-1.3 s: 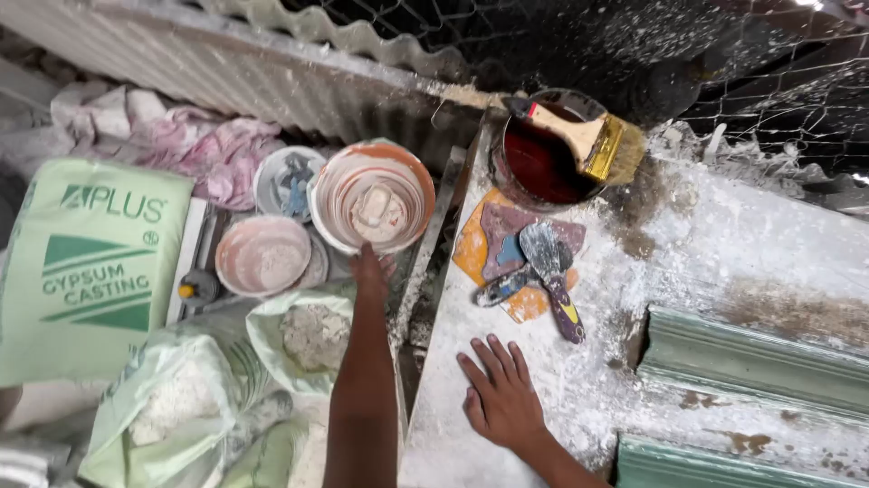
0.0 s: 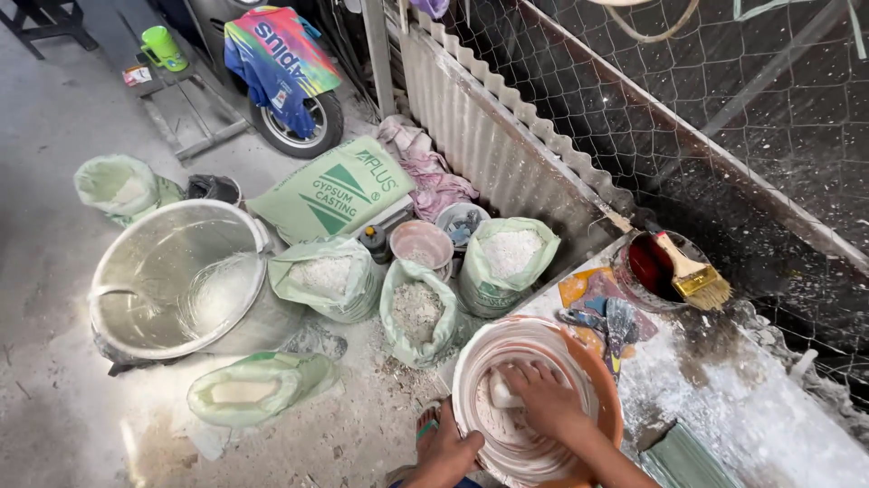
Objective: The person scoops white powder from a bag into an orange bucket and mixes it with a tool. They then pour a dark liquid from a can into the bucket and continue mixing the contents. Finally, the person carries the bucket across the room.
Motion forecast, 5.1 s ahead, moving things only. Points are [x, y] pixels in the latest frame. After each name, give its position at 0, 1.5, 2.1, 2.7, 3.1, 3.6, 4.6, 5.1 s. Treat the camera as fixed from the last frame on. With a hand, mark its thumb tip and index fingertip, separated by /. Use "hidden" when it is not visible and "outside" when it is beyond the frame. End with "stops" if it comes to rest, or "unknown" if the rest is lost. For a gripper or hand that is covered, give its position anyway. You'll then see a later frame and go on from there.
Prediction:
orange plastic bucket: [535, 401] [532, 419] [534, 415] [549, 410] stops
white plastic scoop cup: [508, 386] [534, 416] [521, 418] [521, 406] [521, 399] [548, 377] stops
purple-handled putty knife: [615, 336] [615, 336] [671, 344] [501, 358] [514, 365] [503, 393] [435, 365] [478, 384]
left hand: [477, 433]/[459, 394] [541, 444]/[531, 394] [479, 386]/[486, 353] [521, 388]/[525, 382] [514, 392]/[505, 367] [488, 405]/[491, 385] [468, 411]/[463, 385] [478, 425]/[474, 397]
right hand: [526, 416]/[502, 365] [645, 370]/[633, 375] [663, 378]/[668, 370] [517, 447]/[522, 408] [525, 440]/[549, 414] [547, 413]/[580, 382] [536, 408]/[571, 383] [535, 408]/[570, 377]

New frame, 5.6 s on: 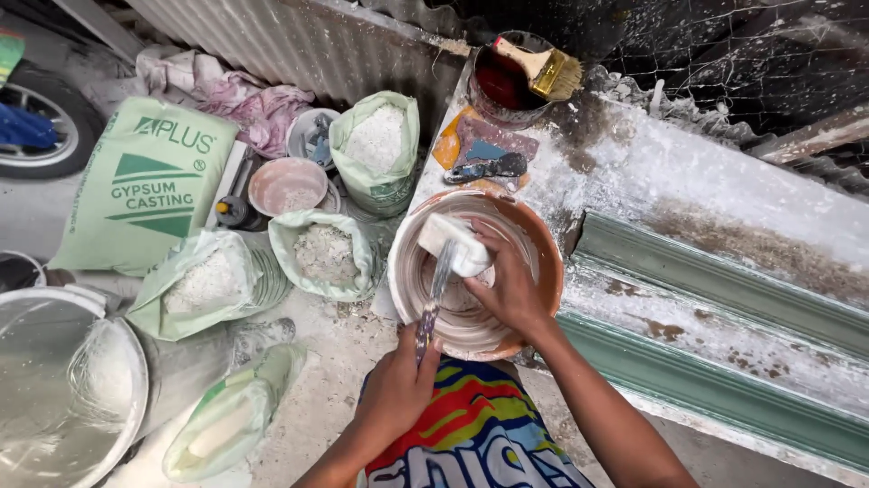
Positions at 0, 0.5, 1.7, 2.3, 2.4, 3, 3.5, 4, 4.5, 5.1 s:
white plastic scoop cup: [454, 245] [456, 237] [466, 247] [460, 244] [461, 247] [455, 253] [447, 248] [551, 165] [552, 194] [552, 194]
purple-handled putty knife: [433, 301] [378, 289] [339, 231] [407, 248] [366, 231] [431, 226] [414, 211] [356, 212] [436, 203] [474, 183]
left hand: [433, 339]/[416, 319] [419, 328]/[409, 310] [378, 286]/[388, 270] [422, 295]/[416, 298] [414, 271]/[401, 265] [449, 266]/[411, 235] [431, 249]/[403, 228] [381, 239]/[376, 239] [413, 233]/[405, 226] [415, 210]/[427, 205]
right hand: [468, 282]/[484, 237] [464, 279]/[483, 239] [493, 229]/[462, 232] [488, 232]/[456, 235] [489, 229]/[455, 236] [469, 257]/[477, 240] [475, 258]/[470, 230] [575, 186]/[572, 169] [570, 212]/[571, 215] [541, 305]/[540, 281]

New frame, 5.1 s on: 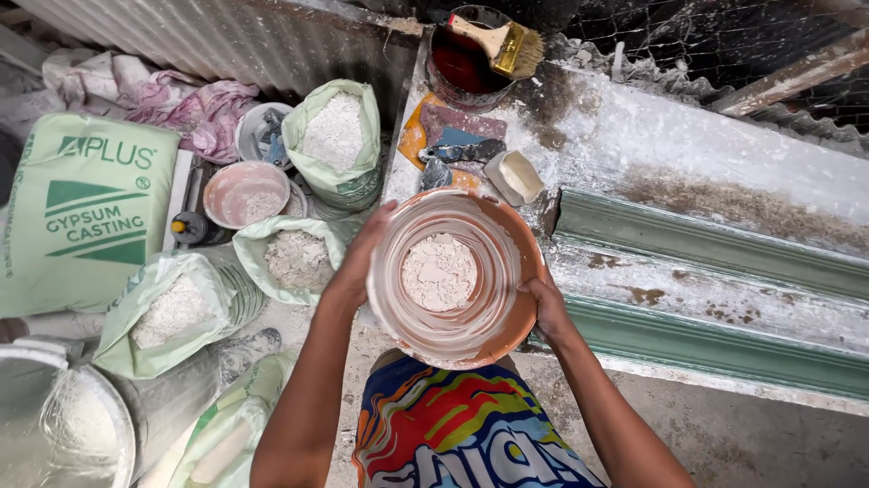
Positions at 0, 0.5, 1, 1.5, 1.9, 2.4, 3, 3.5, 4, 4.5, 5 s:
orange plastic bucket: [456, 278] [459, 272] [464, 265] [484, 260] [481, 268] [468, 288] [492, 275] [486, 285] [497, 288] [500, 283] [487, 282]
left hand: [383, 208]/[396, 199] [430, 246]/[409, 226] [421, 260]/[397, 225] [456, 221]/[415, 193] [452, 283]/[442, 243] [437, 353]/[402, 342] [476, 268]/[421, 243] [442, 339]/[406, 300] [482, 262]/[434, 237] [441, 305]/[416, 264] [418, 239]/[413, 233]
right hand: [525, 284]/[521, 259] [502, 253]/[517, 218] [532, 231]/[528, 196] [520, 210]/[515, 168] [509, 189]/[491, 165] [529, 219]/[517, 173] [517, 260]/[526, 212] [525, 217]/[510, 192] [501, 215]/[499, 195] [507, 191]/[504, 178] [498, 178]/[478, 187]

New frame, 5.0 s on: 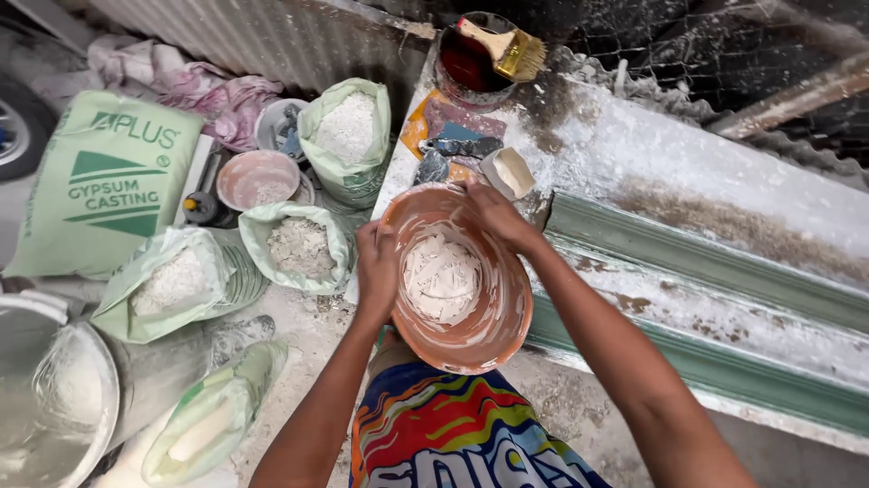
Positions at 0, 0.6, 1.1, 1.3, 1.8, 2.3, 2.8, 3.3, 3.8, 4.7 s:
orange plastic bucket: [454, 278] [451, 273] [466, 281] [460, 282] [418, 267] [406, 264] [396, 267] [391, 267] [388, 268] [386, 276]
purple-handled putty knife: [430, 169] [430, 169] [418, 200] [371, 205] [397, 226] [443, 252] [404, 231] [430, 268] [396, 225] [412, 250]
left hand: [391, 230]/[389, 226] [371, 211]/[377, 208] [400, 229]/[394, 214] [373, 235]/[363, 213] [386, 277]/[378, 218] [423, 286]/[439, 249] [397, 260]/[399, 219] [423, 284]/[438, 255] [389, 242]/[397, 217] [406, 261]/[419, 246]
right hand: [471, 180]/[456, 190] [512, 239]/[512, 222] [529, 228]/[518, 218] [526, 226]/[511, 219] [484, 222]/[493, 200] [478, 223]/[462, 214] [468, 223]/[454, 218] [467, 222]/[452, 213] [468, 225]/[453, 221] [458, 218]/[444, 217]

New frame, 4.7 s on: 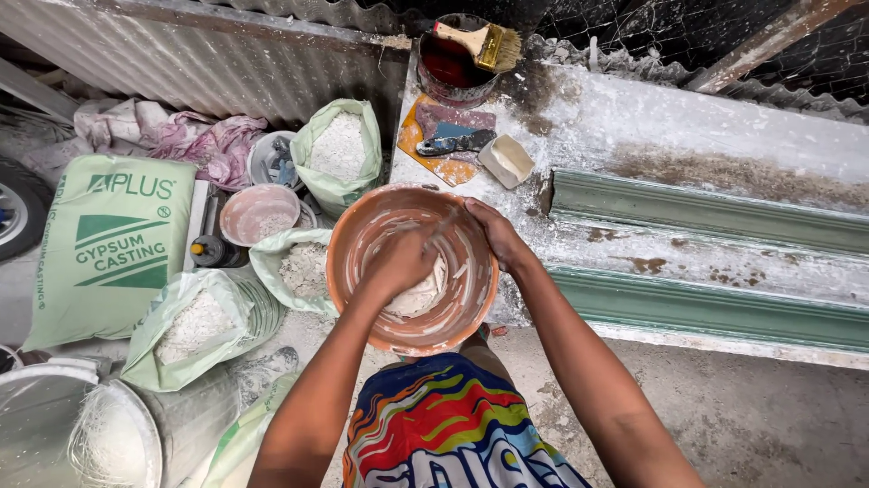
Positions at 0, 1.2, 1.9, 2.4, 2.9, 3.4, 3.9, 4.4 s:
purple-handled putty knife: [437, 233] [425, 250] [447, 276] [424, 265] [422, 296] [414, 279] [425, 294] [416, 274]
left hand: [433, 246]/[441, 231] [417, 267]/[435, 231] [439, 283]/[448, 278] [433, 267]/[445, 267] [433, 298]/[455, 297] [428, 286]/[443, 289] [435, 299]/[469, 300] [444, 277]/[443, 281]
right hand: [471, 200]/[456, 203] [474, 195]/[452, 207] [464, 200]/[446, 209] [459, 202]/[444, 213] stops

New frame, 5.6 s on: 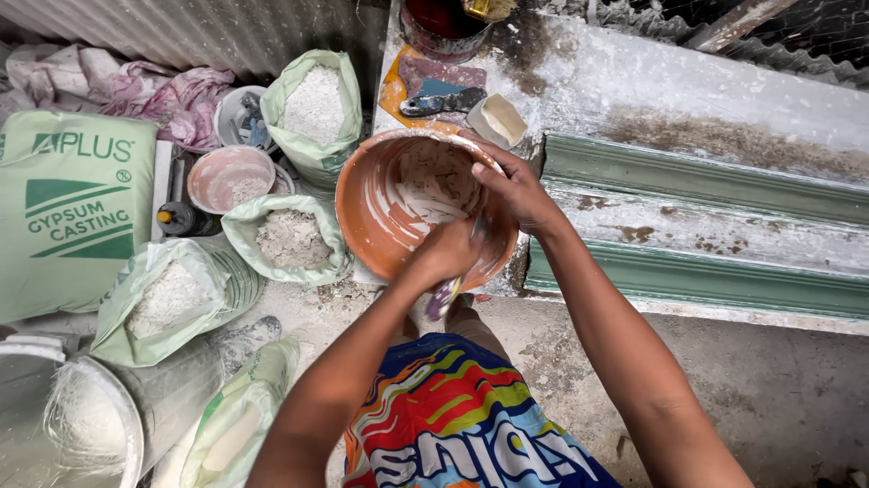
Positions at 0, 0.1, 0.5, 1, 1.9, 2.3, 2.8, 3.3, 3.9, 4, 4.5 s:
orange plastic bucket: [426, 210] [424, 214] [416, 212] [409, 204] [433, 205] [439, 212] [443, 211] [449, 210] [454, 210] [443, 205] [450, 195]
purple-handled putty knife: [456, 268] [438, 277] [458, 278] [448, 281] [459, 249] [461, 253] [444, 222] [456, 223] [446, 207] [439, 227] [436, 185]
left hand: [481, 236]/[472, 252] [461, 251]/[470, 219] [476, 243]/[460, 270] [475, 240]/[458, 254] [463, 208]/[462, 202] [472, 196]/[465, 196] [468, 202]/[447, 214] [448, 192]/[431, 175] [451, 163]/[439, 150] [448, 165]/[434, 155] [451, 166]/[427, 163]
right hand: [475, 173]/[463, 141] [469, 169]/[458, 141] [449, 163]/[432, 138] [431, 144]/[419, 124] [430, 164]/[406, 147] [420, 167]/[396, 157] [418, 164]/[393, 154] [419, 162]/[394, 152] [421, 168]/[398, 161] [415, 163]/[393, 156] [427, 146]/[399, 141]

